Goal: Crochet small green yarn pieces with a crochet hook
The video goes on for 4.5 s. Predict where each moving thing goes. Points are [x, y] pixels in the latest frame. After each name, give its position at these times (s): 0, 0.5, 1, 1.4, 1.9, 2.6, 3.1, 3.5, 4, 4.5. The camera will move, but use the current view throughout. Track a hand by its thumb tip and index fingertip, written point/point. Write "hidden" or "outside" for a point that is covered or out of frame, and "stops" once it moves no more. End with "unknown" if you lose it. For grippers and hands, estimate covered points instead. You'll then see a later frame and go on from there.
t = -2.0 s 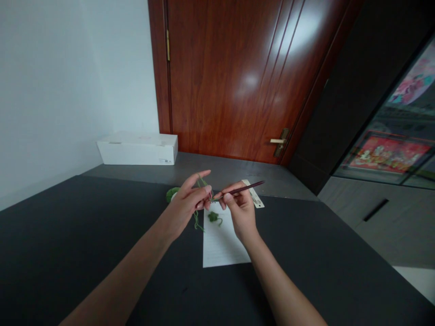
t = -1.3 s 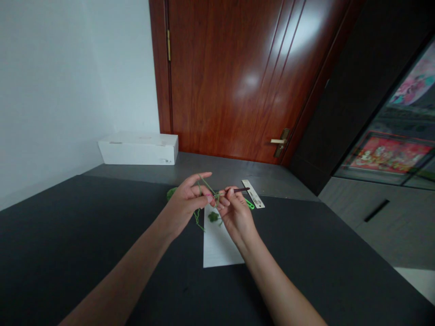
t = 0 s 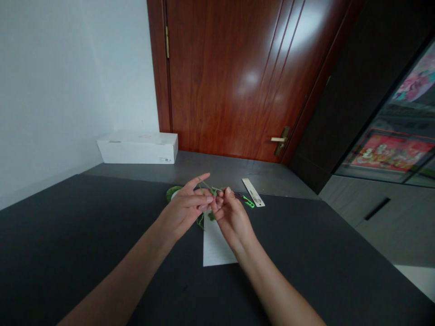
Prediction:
green yarn crochet piece with pink stitch marker: [215, 194] [219, 198] [215, 197] [214, 199] [213, 203] [211, 197] stops
left hand: [213, 197]/[211, 175] [219, 200]/[211, 168] [219, 202]/[203, 161] [219, 202]/[197, 157] [216, 206]/[206, 161] [213, 201]/[204, 162] [212, 198]/[202, 161] [218, 199]/[204, 164] [219, 197]/[208, 169] [217, 199]/[208, 167]
right hand: [227, 188]/[225, 193] [227, 186]/[224, 194] [226, 191]/[225, 196] [220, 194]/[222, 195] [219, 197]/[218, 199] [221, 191]/[218, 198] stops

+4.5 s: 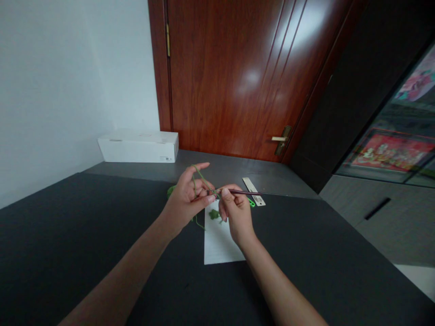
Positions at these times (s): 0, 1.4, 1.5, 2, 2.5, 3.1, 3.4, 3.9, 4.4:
dark brown crochet hook: [240, 192] [237, 187] [238, 188] [241, 194] [245, 192] [250, 190] [251, 193] [249, 193] [252, 197]
left hand: [219, 197]/[209, 166] [211, 185]/[216, 169] [219, 194]/[215, 169] [222, 199]/[212, 172] [219, 196]/[214, 174] [215, 191]/[213, 176] [219, 195]/[214, 174] [215, 192]/[208, 173] [213, 195]/[204, 180]
right hand: [223, 189]/[220, 195] [229, 189]/[229, 191] [229, 190]/[230, 190] [226, 193]/[227, 194] [229, 191]/[231, 191] [238, 188]/[239, 191] [238, 190]/[238, 192] [239, 192]/[239, 193] [241, 199]/[238, 197]

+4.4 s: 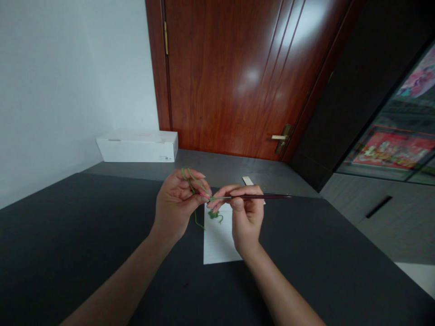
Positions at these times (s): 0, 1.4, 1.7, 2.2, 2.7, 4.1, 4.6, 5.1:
dark brown crochet hook: [251, 197] [251, 197] [252, 200] [253, 202] [247, 190] [235, 202] [235, 203] [228, 213]
left hand: [212, 194]/[202, 179] [213, 196]/[201, 180] [211, 195]/[200, 178] [212, 191]/[206, 172] [213, 191]/[206, 172] [210, 189]/[207, 171] [210, 190]/[203, 170] [210, 191]/[200, 175]
right hand: [240, 198]/[237, 196] [237, 199]/[238, 199] [234, 200]/[235, 200] [233, 200]/[232, 199] [230, 187]/[232, 189] [214, 190]/[216, 191] [212, 193]/[216, 195] [209, 198]/[215, 200]

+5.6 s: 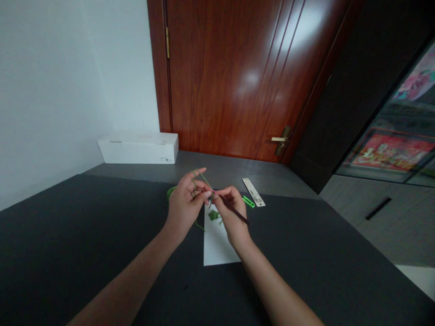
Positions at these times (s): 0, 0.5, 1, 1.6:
left hand: [212, 191]/[206, 170] [212, 192]/[208, 172] [210, 196]/[211, 174] [207, 182]/[197, 200]

